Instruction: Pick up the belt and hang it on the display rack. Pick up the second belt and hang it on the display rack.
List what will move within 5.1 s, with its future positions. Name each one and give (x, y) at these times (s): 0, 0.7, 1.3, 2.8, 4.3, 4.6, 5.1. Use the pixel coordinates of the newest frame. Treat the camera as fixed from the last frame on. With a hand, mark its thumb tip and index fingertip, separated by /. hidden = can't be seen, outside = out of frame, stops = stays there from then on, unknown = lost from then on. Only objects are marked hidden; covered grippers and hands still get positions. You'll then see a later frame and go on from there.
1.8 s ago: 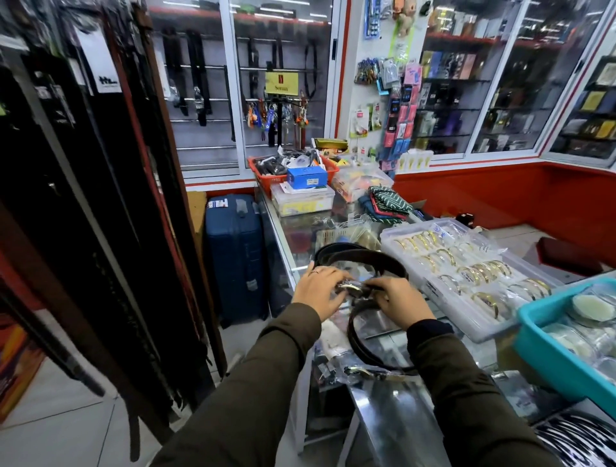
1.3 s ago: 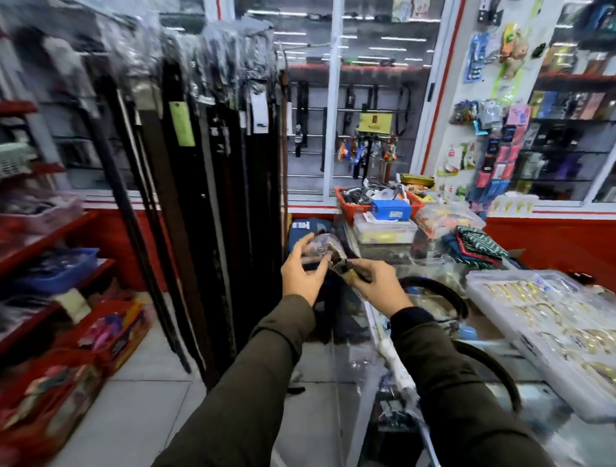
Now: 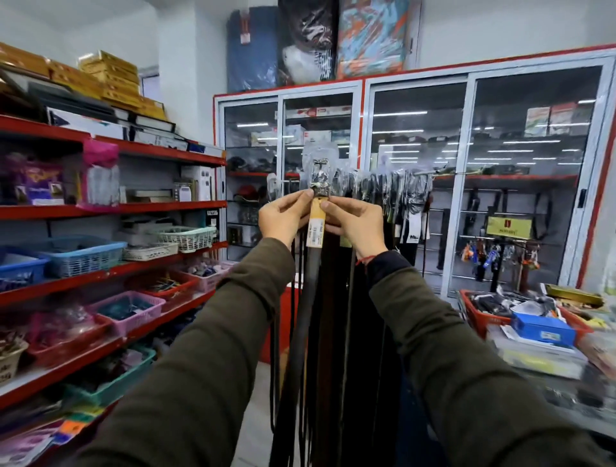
black belt with yellow tag: (303, 323) (304, 306) (359, 335) (359, 335) (359, 335) hidden hidden
dark belt with yellow tag: outside outside outside outside (382, 428) (337, 335) (317, 308)
left hand: (312, 196)/(309, 195) (312, 195)/(313, 195) (374, 288)/(375, 264) outside (371, 293)/(364, 281) (334, 205)/(326, 198) (315, 193)/(311, 190)
right hand: (324, 207)/(325, 203) (326, 208)/(324, 203) (402, 296)/(409, 265) outside (384, 300)/(381, 292) (345, 214)/(343, 209) (329, 201)/(325, 202)

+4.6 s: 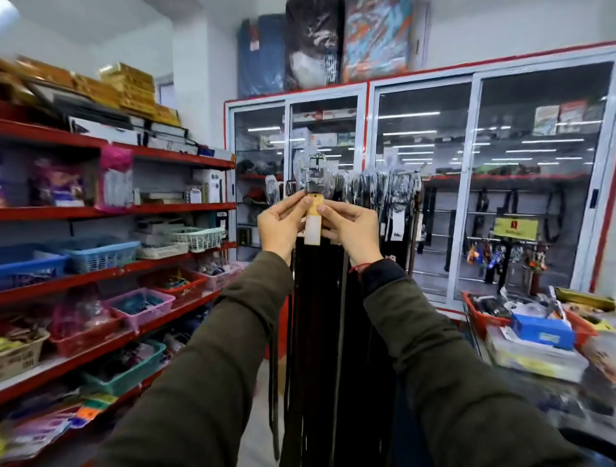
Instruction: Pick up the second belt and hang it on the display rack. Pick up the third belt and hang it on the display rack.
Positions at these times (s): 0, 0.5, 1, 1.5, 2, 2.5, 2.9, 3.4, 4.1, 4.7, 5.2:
dark belt with yellow tag: (311, 323) (296, 292) (330, 264) stops
black belt with silver buckle: (589, 446) (589, 446) (589, 446) (589, 446) (589, 446) outside (564, 460) (474, 432) (410, 392) (422, 300) (413, 298)
left hand: (310, 202)/(305, 196) (298, 193)/(295, 190) (305, 225)/(301, 208) (392, 344)/(395, 318) (542, 450)/(536, 414) outside (530, 466)/(537, 456) (464, 373)/(454, 369) (415, 306)/(408, 299) (427, 198)/(416, 196) (417, 206)/(408, 204)
right hand: (320, 211)/(320, 207) (310, 200)/(308, 200) (336, 235)/(333, 221) (416, 346)/(424, 320) outside/(598, 446) outside outside (482, 400)/(481, 391) (429, 315)/(426, 306) (435, 209)/(432, 204) (436, 212)/(433, 206)

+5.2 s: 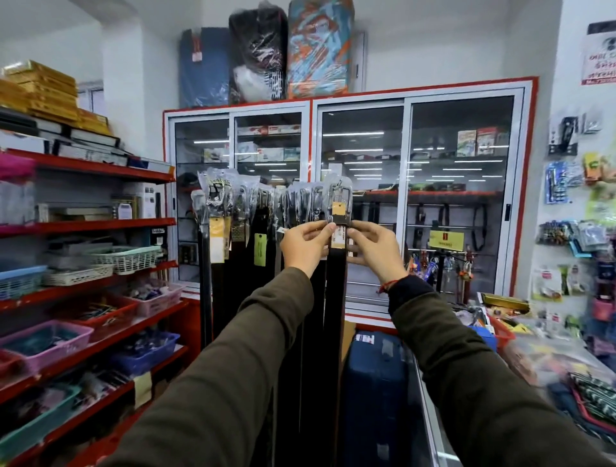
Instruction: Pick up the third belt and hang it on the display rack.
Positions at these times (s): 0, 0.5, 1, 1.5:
black belt with silver buckle: (334, 323) (330, 310) stops
left hand: (333, 225)/(326, 223) (326, 233)/(327, 198) (312, 234)/(310, 199) (208, 221)/(202, 186)
right hand: (352, 231)/(352, 224) (337, 232)/(346, 201) (327, 229)/(332, 203) (235, 225)/(243, 192)

